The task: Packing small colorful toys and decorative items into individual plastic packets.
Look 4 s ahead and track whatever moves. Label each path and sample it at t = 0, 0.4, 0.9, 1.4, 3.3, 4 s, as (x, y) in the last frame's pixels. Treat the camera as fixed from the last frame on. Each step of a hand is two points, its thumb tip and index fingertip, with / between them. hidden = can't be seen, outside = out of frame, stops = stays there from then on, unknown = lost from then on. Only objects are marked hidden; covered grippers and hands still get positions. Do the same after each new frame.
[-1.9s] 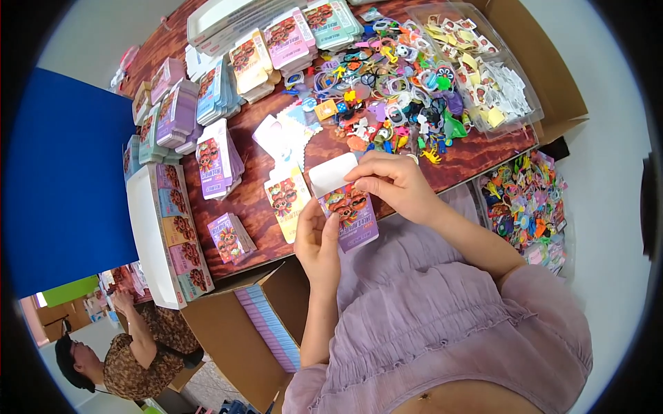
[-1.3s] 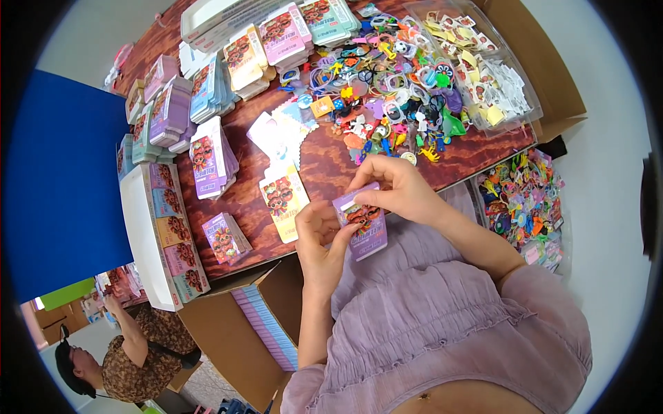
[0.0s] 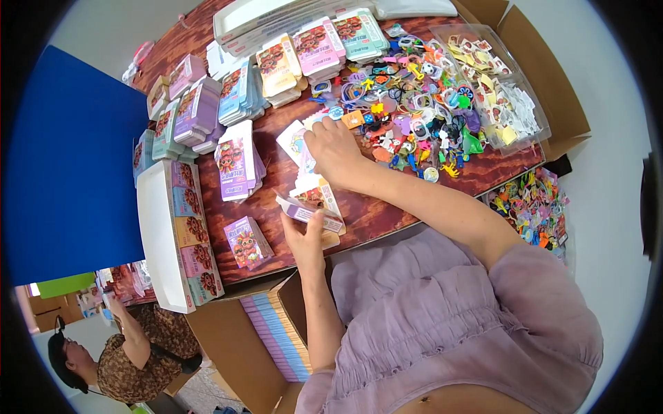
purple cartoon box: (309, 214) (314, 207) (333, 209) (341, 207) stops
blue-purple scalloped card: (312, 155) (331, 128) (354, 183) hidden hidden hidden
left hand: (318, 210)/(301, 199) (334, 206)/(308, 193) (355, 214)/(311, 193) (359, 220)/(319, 195) (366, 204)/(324, 188) (368, 203)/(328, 186)
right hand: (318, 155)/(313, 142) (340, 112)/(349, 115) (365, 166)/(377, 163) (349, 180)/(347, 181) (338, 181)/(337, 171) (343, 179)/(335, 169)

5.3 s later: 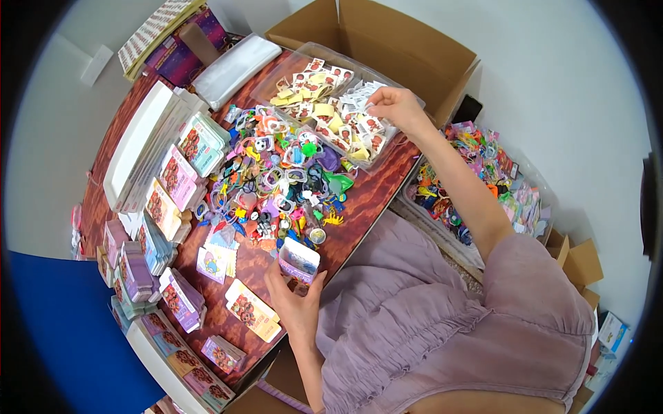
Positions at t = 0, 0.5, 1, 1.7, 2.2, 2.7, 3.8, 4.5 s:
purple cartoon box: (297, 266) (296, 268) (294, 269) (295, 260) (285, 280) (268, 288) (295, 321) (305, 328)
small white sticker: hidden hidden (361, 97) (334, 148) (273, 267) hidden hidden hidden
left hand: (323, 274)/(281, 258) (321, 277)/(278, 262) (319, 277)/(276, 262) (317, 269)/(272, 261) (308, 273)/(263, 276) (295, 273)/(252, 279) (296, 322)/(260, 349) (307, 322)/(269, 339)
right hand: (368, 111)/(367, 108) (376, 106)/(370, 102) (362, 101)/(356, 95) (337, 142)/(338, 137) (273, 262)/(268, 255) (264, 273)/(251, 270) (319, 325)/(308, 322) (322, 324)/(308, 315)

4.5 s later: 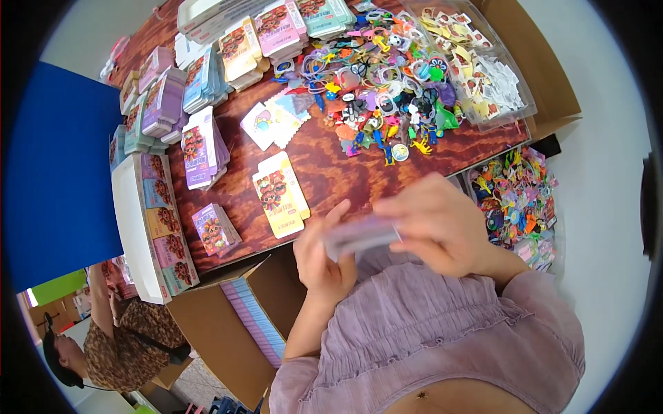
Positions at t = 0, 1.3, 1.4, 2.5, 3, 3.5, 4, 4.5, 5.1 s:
purple cartoon box: (362, 234) (362, 212) (357, 206) (335, 228) (194, 226) (199, 232) stops
purple cartoon box: (197, 148) (197, 148) (197, 148) (197, 148) (197, 148) (194, 138) (311, 202) (324, 205) (337, 204)
left hand: (355, 231)/(320, 226) (350, 225)/(337, 199) (344, 215)/(327, 190) (308, 226)/(303, 202) (197, 211)/(170, 210) (228, 149)/(178, 145) (329, 216)/(331, 183) (338, 213)/(329, 190) (323, 205)/(320, 185)
right hand: (391, 237)/(394, 217) (367, 194)/(361, 188) (367, 182)/(358, 176) (347, 204)/(336, 197) (262, 174)/(260, 169) (295, 169)/(292, 162) (327, 176)/(324, 168) (332, 180)/(320, 172) (342, 183)/(336, 177)

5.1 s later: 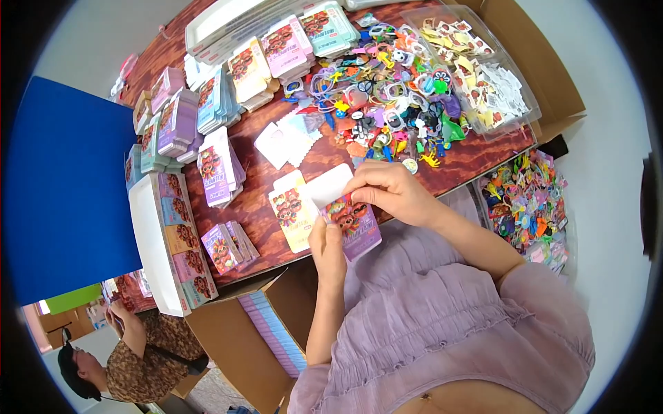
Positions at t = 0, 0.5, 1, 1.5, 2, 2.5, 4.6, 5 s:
purple cartoon box: (350, 220) (355, 225) (364, 234) (322, 202) (306, 200) (308, 202) (334, 187) (343, 196)
scalloped card with heart picture: hidden hidden hidden (273, 146) (268, 151) (316, 167) hidden hidden
black hair tie with charm: hidden hidden hidden hidden hidden hidden (375, 74) (352, 172)
left hand: (337, 221)/(334, 202) (343, 229)/(319, 205) (352, 234)/(321, 202) (336, 227)/(298, 193) (326, 212)/(294, 194) (329, 211)/(288, 192) (350, 206)/(313, 177) (357, 211)/(320, 181)
right hand: (354, 200)/(349, 195) (359, 202)/(352, 192) (363, 205)/(364, 202) (351, 180)/(347, 178) (273, 139)/(262, 132) (330, 149)/(338, 150) (379, 76)/(382, 76) (352, 170)/(354, 165)

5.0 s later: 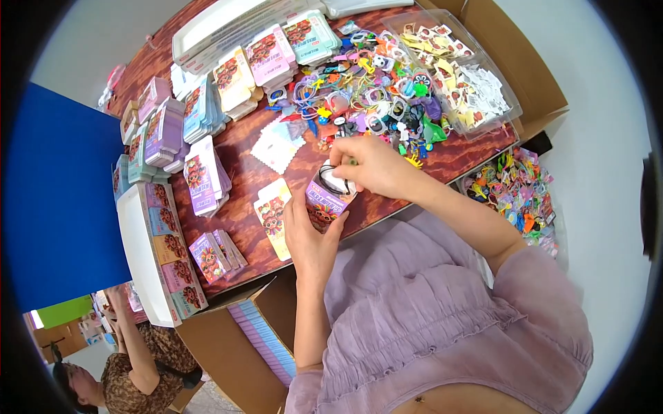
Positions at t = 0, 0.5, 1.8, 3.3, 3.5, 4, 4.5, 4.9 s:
purple cartoon box: (327, 200) (327, 197) (364, 187) (361, 191) (353, 193) (364, 191) (362, 193) (355, 201)
small white sticker: hidden hidden (482, 84) (462, 75) (475, 78) (491, 76) (497, 78) (364, 175)
left hand: (342, 214)/(305, 186) (344, 207)/(308, 181) (376, 210)/(348, 173) (372, 211)/(341, 176) (367, 214)/(336, 180) (373, 214)/(342, 178) (372, 216)/(342, 181) (371, 213)/(335, 184)
right hand: (335, 174)/(337, 168) (333, 185)/(325, 176) (483, 80)/(483, 81) (461, 70)/(461, 71) (471, 76)/(471, 76) (490, 73)/(490, 72) (491, 75)/(489, 73) (363, 173)/(358, 158)

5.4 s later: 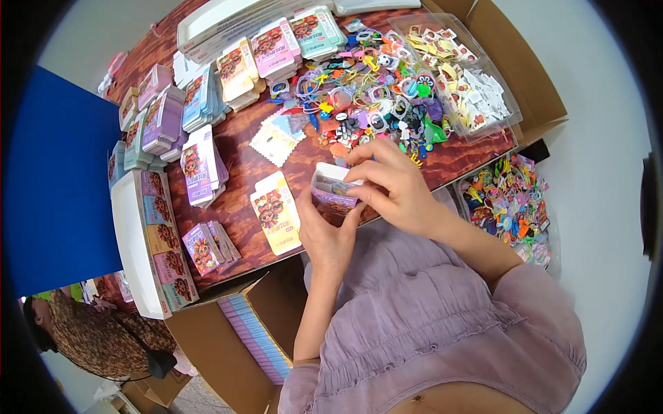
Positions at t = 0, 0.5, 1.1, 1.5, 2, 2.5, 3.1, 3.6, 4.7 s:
purple cartoon box: (335, 194) (364, 208) (362, 219) (358, 221) (364, 230) (354, 229) (199, 248) (189, 247) (191, 254)
purple cartoon box: (197, 166) (197, 166) (197, 166) (197, 166) (197, 166) (197, 166) (197, 166) (199, 166) (309, 234)
left hand: (361, 204)/(312, 186) (353, 221)/(333, 187) (348, 226)/(330, 197) (345, 230)/(324, 196) (349, 238)/(337, 202) (341, 238)/(334, 211) (188, 257)/(175, 248) (218, 242)/(176, 243) (328, 234)/(320, 217)
right hand: (359, 180)/(353, 171) (372, 183)/(365, 178) (361, 199)/(362, 195) (365, 207)/(361, 200) (369, 211)/(370, 209) (364, 221)/(353, 211) (282, 221)/(267, 197) (212, 159)/(227, 140) (323, 225)/(315, 217)

